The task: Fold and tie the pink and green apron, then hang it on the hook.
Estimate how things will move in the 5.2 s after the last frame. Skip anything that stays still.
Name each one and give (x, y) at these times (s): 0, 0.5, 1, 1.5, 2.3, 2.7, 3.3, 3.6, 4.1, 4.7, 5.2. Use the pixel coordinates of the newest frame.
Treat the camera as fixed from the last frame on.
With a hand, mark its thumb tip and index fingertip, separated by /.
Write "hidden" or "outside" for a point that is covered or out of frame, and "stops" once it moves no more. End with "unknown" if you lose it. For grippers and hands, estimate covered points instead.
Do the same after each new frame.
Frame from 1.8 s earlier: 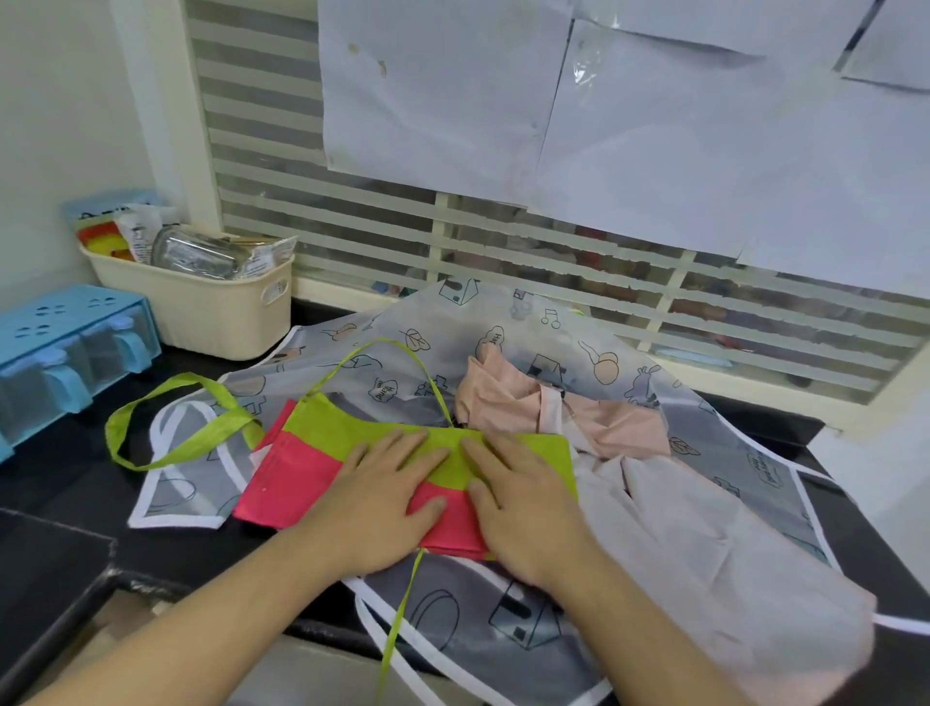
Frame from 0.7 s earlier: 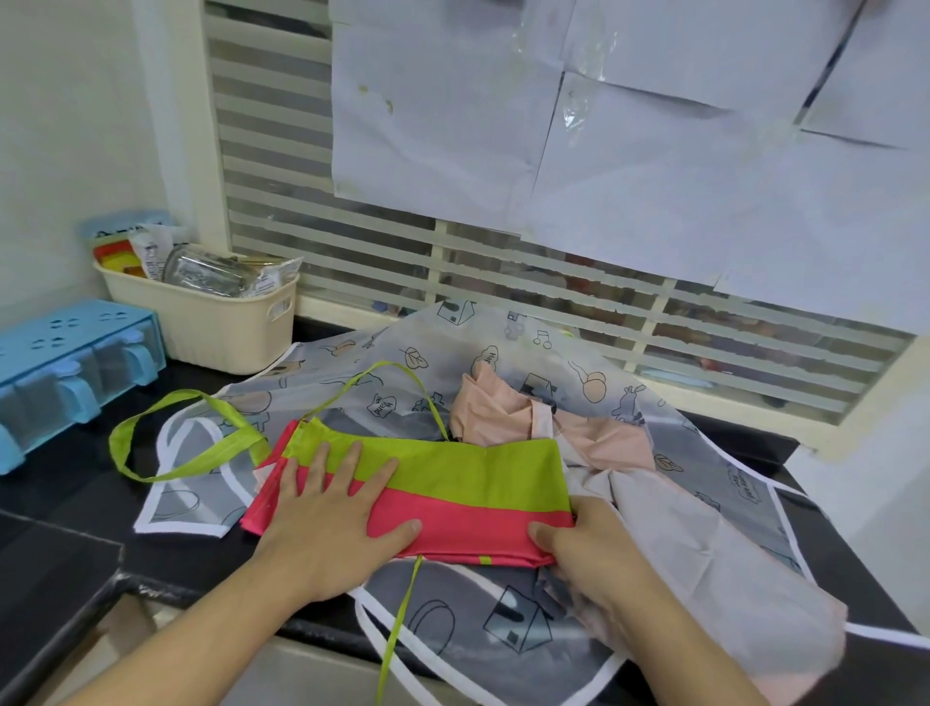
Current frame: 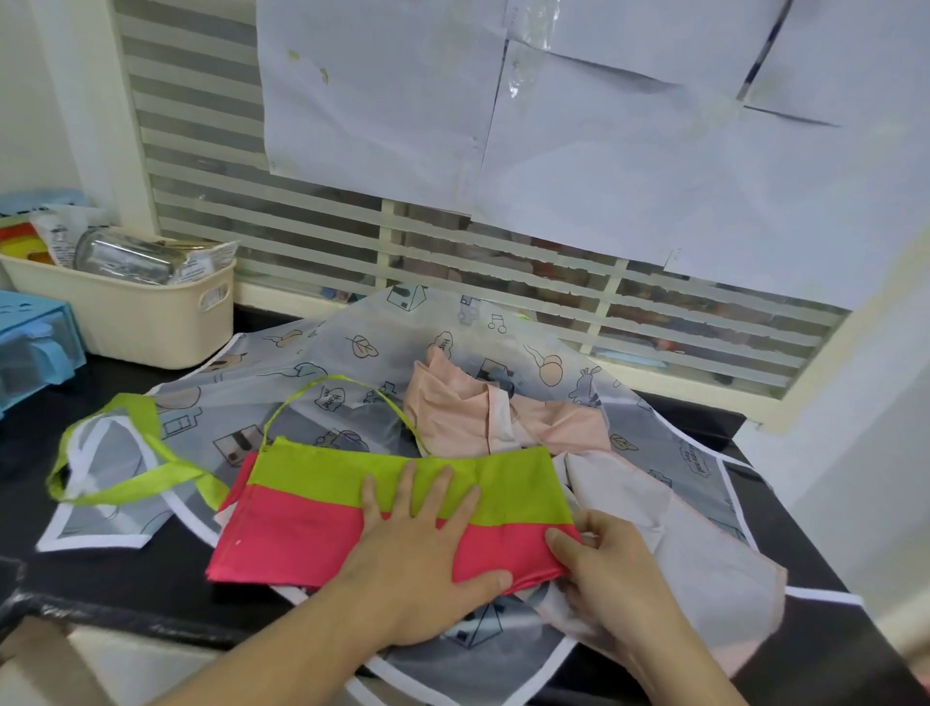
pink and green apron: (395, 509) (397, 514) (370, 507) (356, 499) (304, 514) (326, 511) (329, 518) (328, 521) (330, 514) (281, 499) (263, 503)
left hand: (505, 574)/(476, 480) (515, 586)/(479, 480) (488, 568)/(474, 487) (377, 458)/(386, 461) (237, 512)/(259, 454) (330, 514)/(334, 450) (359, 540)/(334, 452) (360, 545)/(333, 450) (357, 536)/(347, 455) (283, 495)/(305, 504) (248, 486)/(245, 435)
right hand: (546, 539)/(548, 545) (543, 545)/(564, 581) (521, 516)/(516, 525) (410, 568)/(409, 454) (357, 578)/(341, 488) (341, 529)/(351, 471) (386, 663)/(402, 630) (382, 618)/(401, 628) (353, 541)/(386, 544) (279, 552)/(279, 479) (260, 624)/(225, 559)

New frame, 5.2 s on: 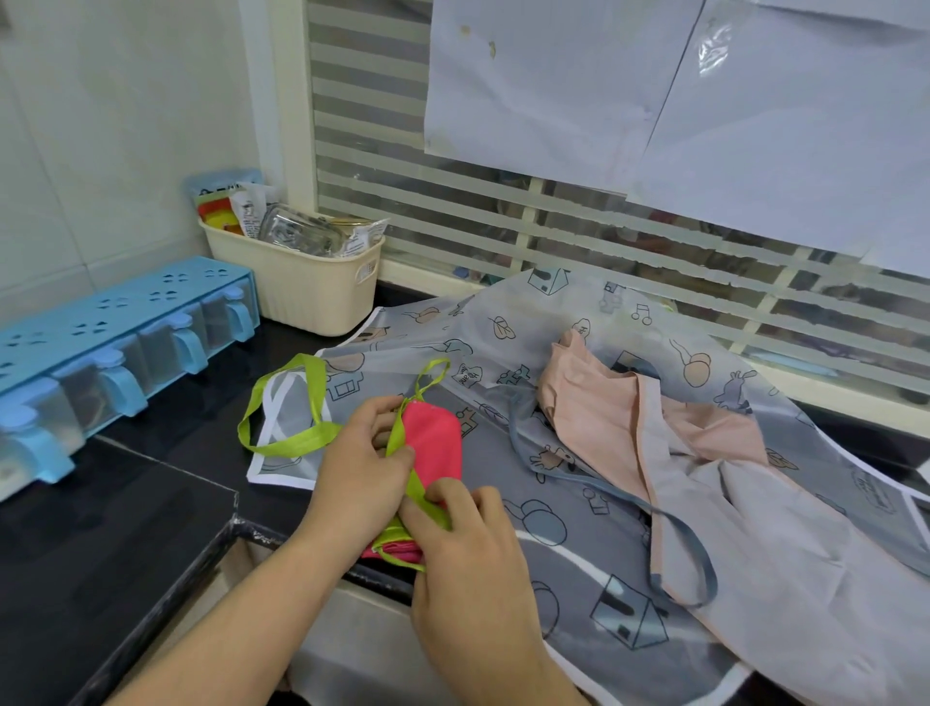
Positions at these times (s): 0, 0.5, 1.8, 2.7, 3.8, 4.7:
pink and green apron: (424, 470) (432, 475) (417, 499) (428, 469) (692, 361) (683, 397)
left hand: (405, 452)/(404, 403) (400, 461)/(437, 460) (351, 483)/(416, 492) (401, 507)/(429, 456) (663, 401)/(693, 361) (682, 405)/(671, 407)
right hand: (432, 584)/(397, 517) (435, 585)/(398, 514) (481, 529)/(431, 494) (479, 485)/(442, 468) (695, 396)/(708, 366) (689, 407)/(679, 384)

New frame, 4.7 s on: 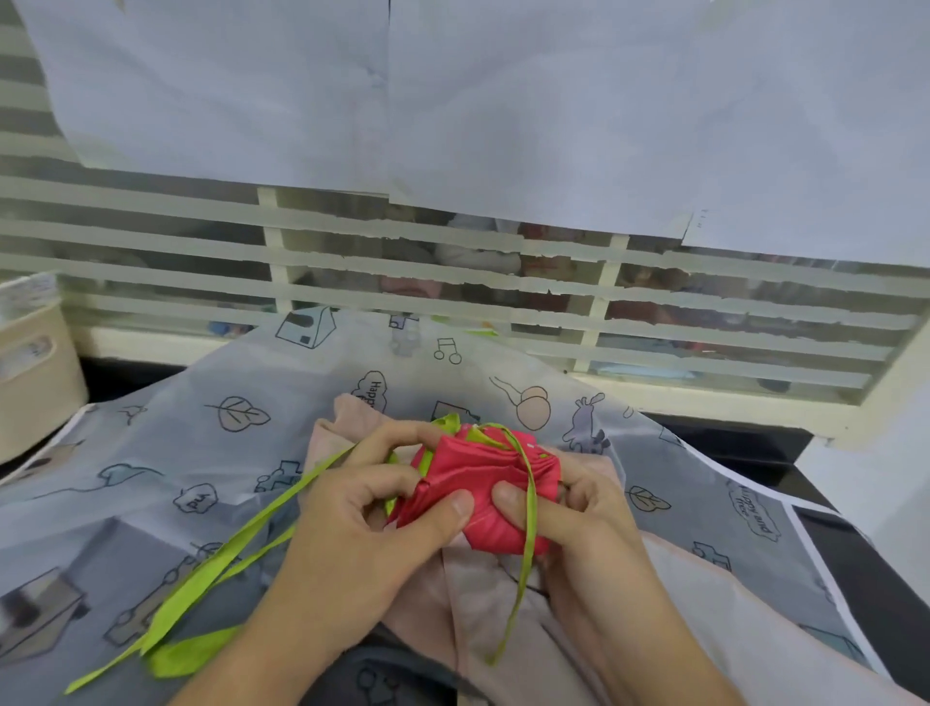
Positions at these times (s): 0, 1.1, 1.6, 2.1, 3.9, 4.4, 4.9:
pink and green apron: (480, 483) (461, 533) (425, 497) (439, 496) (487, 585) (486, 595) (476, 577)
right hand: (486, 503)/(482, 456) (474, 517)/(504, 454) (495, 484)/(495, 535) (489, 533)/(505, 547) (513, 492)/(510, 512) (561, 461)/(568, 497) (503, 503)/(501, 523)

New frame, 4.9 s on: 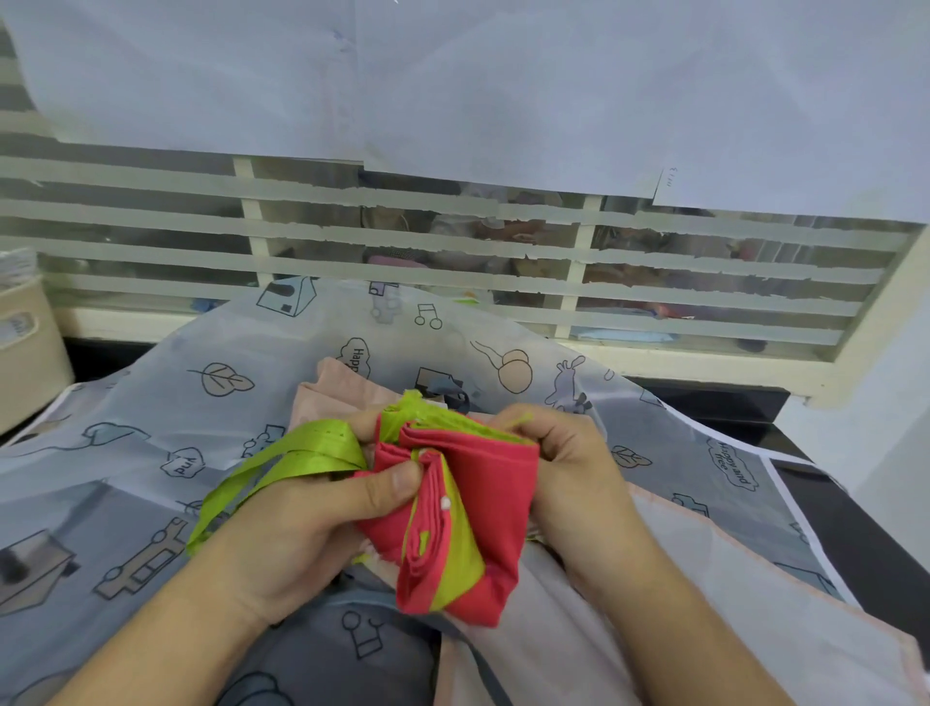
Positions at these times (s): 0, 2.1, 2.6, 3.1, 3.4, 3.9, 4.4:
pink and green apron: (450, 509) (467, 459) (493, 489) (481, 531) (476, 533) (472, 563) (475, 556)
right hand: (480, 449)/(477, 465) (504, 406)/(499, 433) (501, 439)/(505, 453) (499, 491)/(525, 495) (501, 490)/(524, 498) (493, 478)/(505, 489) (477, 483)/(488, 485)

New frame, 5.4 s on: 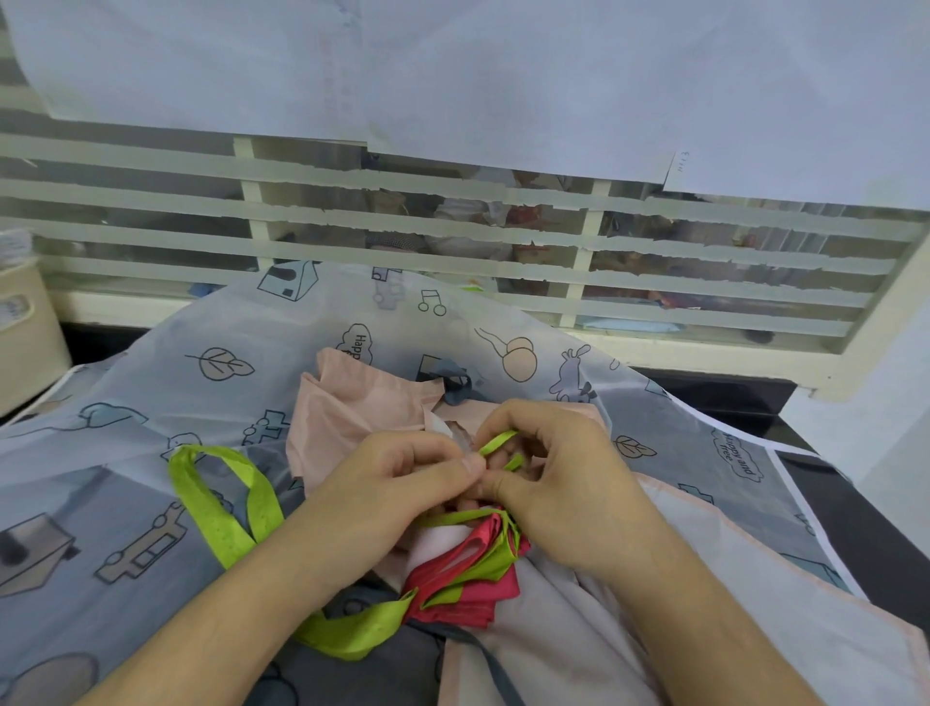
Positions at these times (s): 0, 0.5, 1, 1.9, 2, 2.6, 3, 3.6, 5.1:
pink and green apron: (469, 556) (461, 559) (463, 553) (475, 548) (475, 549) (484, 509) (482, 522) (486, 540) (484, 551)
left hand: (469, 469)/(475, 502) (457, 463)/(471, 480) (455, 491)/(465, 450) (493, 481)/(493, 490) (483, 482)/(483, 501) (447, 481)/(454, 496) (463, 460)/(473, 479) (457, 453)/(471, 481) (465, 490)/(466, 484)
right hand: (467, 486)/(476, 462) (466, 484)/(482, 444) (476, 471)/(474, 482) (472, 453)/(470, 482) (470, 456)/(470, 480) (515, 443)/(502, 439) (492, 455)/(500, 451) (500, 466)/(487, 460) (480, 463)/(470, 479)

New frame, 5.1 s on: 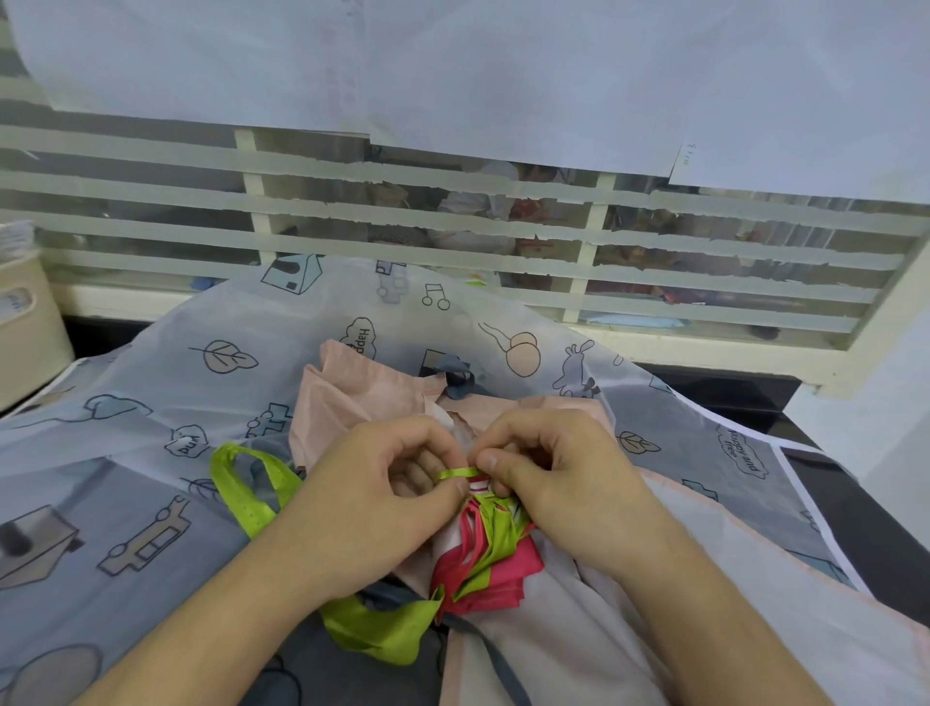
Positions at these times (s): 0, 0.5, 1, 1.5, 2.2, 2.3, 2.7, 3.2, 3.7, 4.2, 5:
pink and green apron: (487, 546) (479, 548) (475, 554) (476, 555) (473, 536) (474, 536) (472, 530) (479, 553) (485, 559) (481, 552) (479, 554)
left hand: (468, 485)/(469, 478) (451, 460)/(467, 448) (453, 453)/(460, 468) (475, 481)/(480, 462) (443, 456)/(455, 461) (444, 456)/(454, 461) (436, 466)/(447, 479) (460, 479)/(461, 495) (476, 491)/(486, 487) (463, 466)/(474, 491) (463, 475)/(465, 450)
right hand: (483, 458)/(473, 473) (469, 471)/(466, 486) (468, 482)/(467, 497) (476, 488)/(476, 503) (523, 477)/(492, 457) (515, 481)/(491, 460) (527, 467)/(498, 460) (472, 475)/(467, 482) (466, 461)/(466, 467) (475, 474)/(468, 449) (473, 474)/(460, 468)

